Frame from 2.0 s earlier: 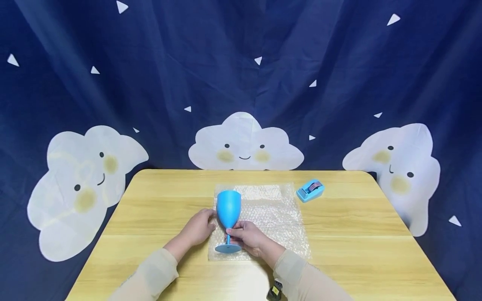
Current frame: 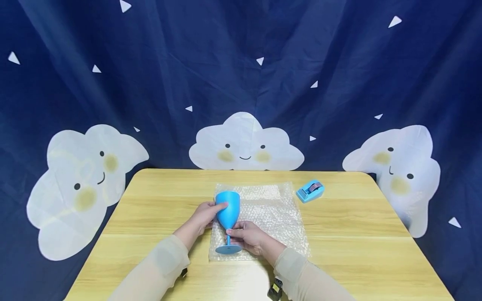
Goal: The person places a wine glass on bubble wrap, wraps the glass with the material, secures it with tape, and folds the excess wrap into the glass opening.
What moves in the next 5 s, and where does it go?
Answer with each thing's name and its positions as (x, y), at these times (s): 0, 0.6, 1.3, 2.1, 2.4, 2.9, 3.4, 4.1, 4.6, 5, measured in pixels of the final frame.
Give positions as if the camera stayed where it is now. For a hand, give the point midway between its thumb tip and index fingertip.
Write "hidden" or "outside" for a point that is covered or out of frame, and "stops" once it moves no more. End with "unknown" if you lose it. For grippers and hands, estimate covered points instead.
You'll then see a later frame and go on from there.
right hand: (226, 233) (236, 220) (234, 207) (236, 206) (236, 208) (239, 205) stops

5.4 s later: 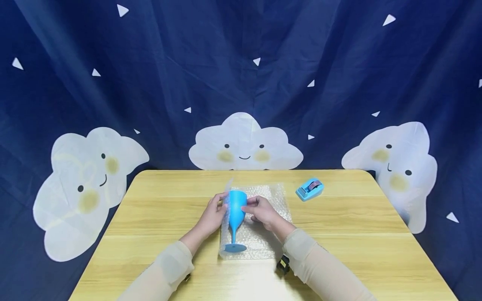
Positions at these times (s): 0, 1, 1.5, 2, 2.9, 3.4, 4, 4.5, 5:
left hand: (226, 199) (229, 200) (230, 201) (231, 201) (235, 201) (237, 201) (238, 201) (239, 201) (235, 198)

